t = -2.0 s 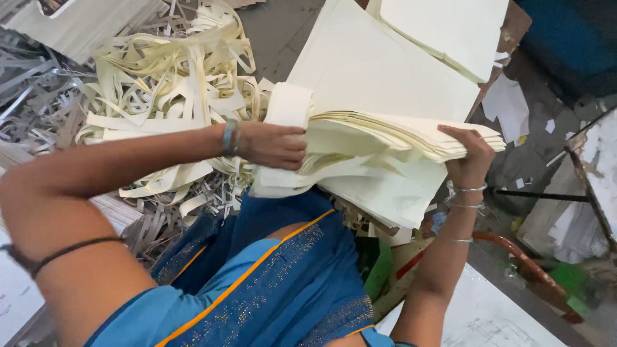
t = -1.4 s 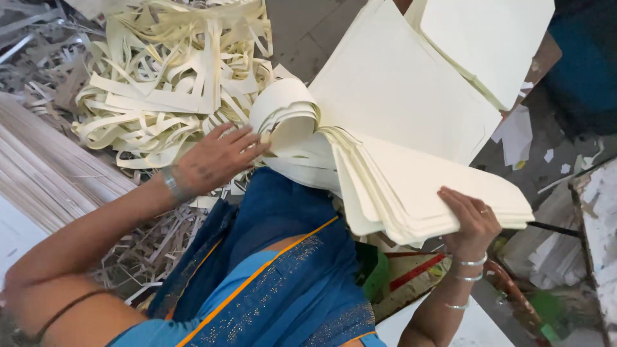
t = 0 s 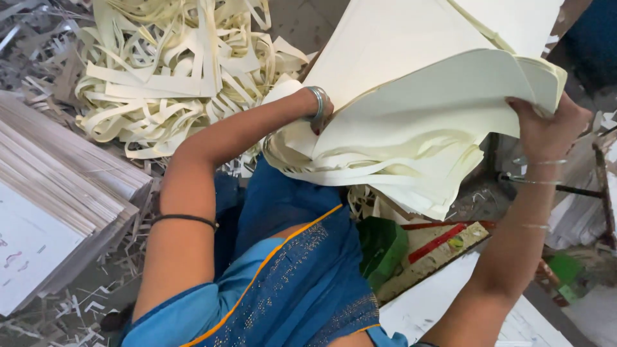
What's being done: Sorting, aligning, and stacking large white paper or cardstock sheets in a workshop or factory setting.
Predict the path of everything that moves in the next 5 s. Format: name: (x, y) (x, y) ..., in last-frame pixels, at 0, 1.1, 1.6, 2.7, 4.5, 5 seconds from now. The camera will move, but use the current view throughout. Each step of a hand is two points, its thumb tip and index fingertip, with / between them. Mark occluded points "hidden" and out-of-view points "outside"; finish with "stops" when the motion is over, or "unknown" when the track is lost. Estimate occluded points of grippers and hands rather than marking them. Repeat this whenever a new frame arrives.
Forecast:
batch of cream die-cut sheets: (434, 101) (452, 185) (447, 169) (434, 163) (418, 95) (408, 101)
bundle of cream paper trimmings: (323, 159) (323, 159) (323, 159) (345, 212) (352, 210) (352, 210)
left hand: (314, 135)/(318, 123) (372, 141)/(389, 139) (437, 174)/(475, 155) (426, 93)/(436, 81) unknown
right hand: (515, 107)/(529, 89) (513, 230)/(537, 222) (452, 208)/(472, 200) (382, 302)/(404, 284) (479, 153)/(466, 150) (413, 166)/(403, 159)

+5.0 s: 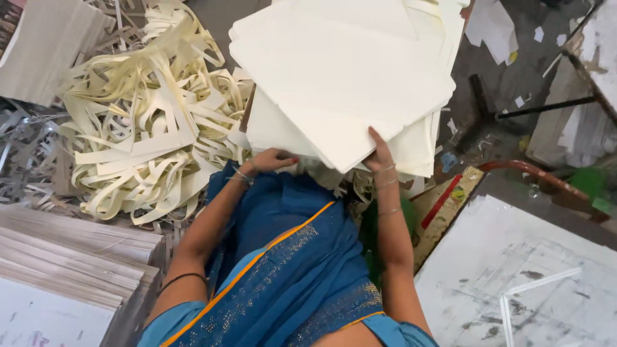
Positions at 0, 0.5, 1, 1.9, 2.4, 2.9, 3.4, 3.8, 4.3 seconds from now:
batch of cream die-cut sheets: (339, 72) (330, 82) (333, 111) (353, 105) (399, 114) (414, 122) (401, 123) outside outside
left hand: (293, 163)/(291, 162) (304, 114)/(305, 114) (264, 72)/(254, 63) (271, 114)/(263, 88) (300, 82)/(280, 33) (287, 64)/(284, 44) (278, 112)/(290, 95) (309, 60)/(319, 47) outside
right hand: (369, 127)/(360, 125) (365, 139)/(361, 133) (384, 159)/(371, 155) (400, 148)/(410, 147) (444, 139)/(472, 119) (467, 131)/(494, 116) (442, 157)/(457, 148) (474, 138)/(482, 128) outside

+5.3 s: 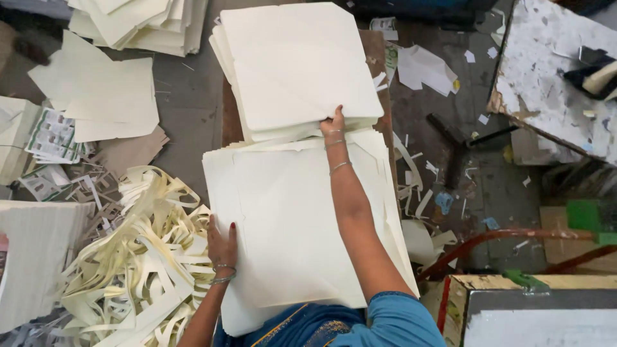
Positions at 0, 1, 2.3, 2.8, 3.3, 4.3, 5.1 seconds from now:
batch of cream die-cut sheets: (301, 66) (324, 156) stops
long cream paper offcut strip: hidden hidden (112, 319) outside hidden hidden hidden
batch of cream sheets with untrimmed borders: (304, 227) (304, 227) (304, 227) (304, 227) (304, 227) (304, 232) (319, 244)
left hand: (234, 226)/(209, 216) (238, 226)/(211, 216) outside outside (188, 254)/(173, 253) (238, 240)/(206, 234) (298, 229)/(317, 210)
right hand: (344, 104)/(334, 103) (409, 199)/(421, 194) (331, 287)/(343, 253) (324, 278)/(339, 246) (451, 224)/(441, 218) (372, 158)/(380, 149) (342, 270)/(338, 254)

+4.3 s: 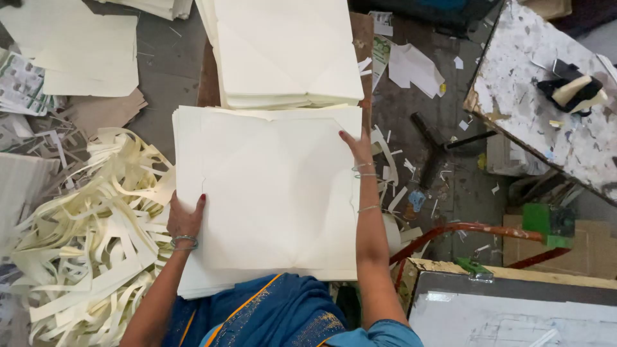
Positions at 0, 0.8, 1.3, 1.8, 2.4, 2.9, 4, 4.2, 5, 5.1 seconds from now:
batch of cream sheets with untrimmed borders: (270, 193) (275, 201) (267, 206) (276, 213) (279, 208) (286, 207) (292, 200) (286, 199) (273, 217) (270, 219)
left hand: (205, 198)/(174, 191) (263, 188)/(282, 170) (272, 226)/(273, 206) (280, 226)/(284, 206) (276, 223)/(277, 203) (279, 196)/(289, 180) (286, 192)/(290, 174) (279, 191)/(293, 179) (250, 182)/(265, 168) (248, 184)/(261, 171)
right hand: (343, 130)/(353, 123) (301, 227)/(297, 209) (302, 219)/(301, 207) (299, 236)/(293, 219) (288, 228)/(291, 217) (312, 185)/(311, 184) (315, 174)/(311, 179) (300, 200)/(303, 184) (306, 244)/(296, 229) (309, 249)/(296, 233)

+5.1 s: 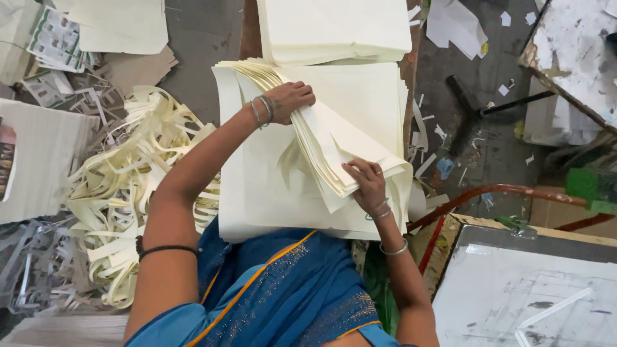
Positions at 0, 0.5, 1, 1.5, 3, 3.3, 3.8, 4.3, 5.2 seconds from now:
batch of cream sheets with untrimmed borders: (326, 142) (319, 141) (307, 134) (308, 130) (309, 121) (305, 124) (309, 125) (319, 129) (319, 137)
left hand: (295, 117)/(309, 103) (284, 120)/(295, 115) (289, 111)/(296, 108) (285, 107)/(294, 102) (298, 88)/(308, 82) (290, 104)/(304, 91) (290, 123)/(305, 99) (298, 135)/(306, 102) (310, 130)/(309, 106)
right hand: (356, 182)/(345, 163) (330, 197)/(332, 169) (317, 120)/(328, 113) (316, 107)/(322, 101) (324, 95)/(327, 90) (305, 130)/(327, 116) (310, 153)/(329, 135) (344, 176)/(348, 134) (366, 122)/(360, 127)

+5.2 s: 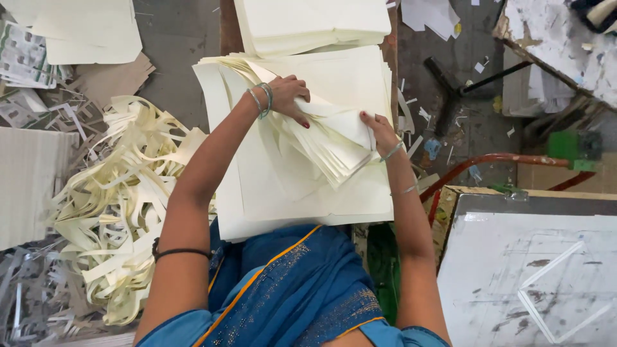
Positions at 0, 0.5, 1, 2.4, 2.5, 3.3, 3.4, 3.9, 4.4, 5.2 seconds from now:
left hand: (307, 127)/(303, 103) (305, 108)/(304, 98) (314, 112)/(312, 102) (295, 131)/(306, 115) (292, 140)/(308, 121) (311, 138)/(321, 128) (312, 138)/(322, 128) (314, 135)/(326, 121) (312, 173)/(322, 134) (303, 159)/(328, 129)
right hand: (361, 112)/(355, 118) (348, 126)/(350, 123) (353, 127)/(355, 123) (341, 154)/(341, 141) (341, 157)/(339, 146) (338, 146)/(342, 137) (340, 150)/(344, 137) (349, 146)/(350, 135) (349, 158)/(350, 146) (348, 155)/(352, 133)

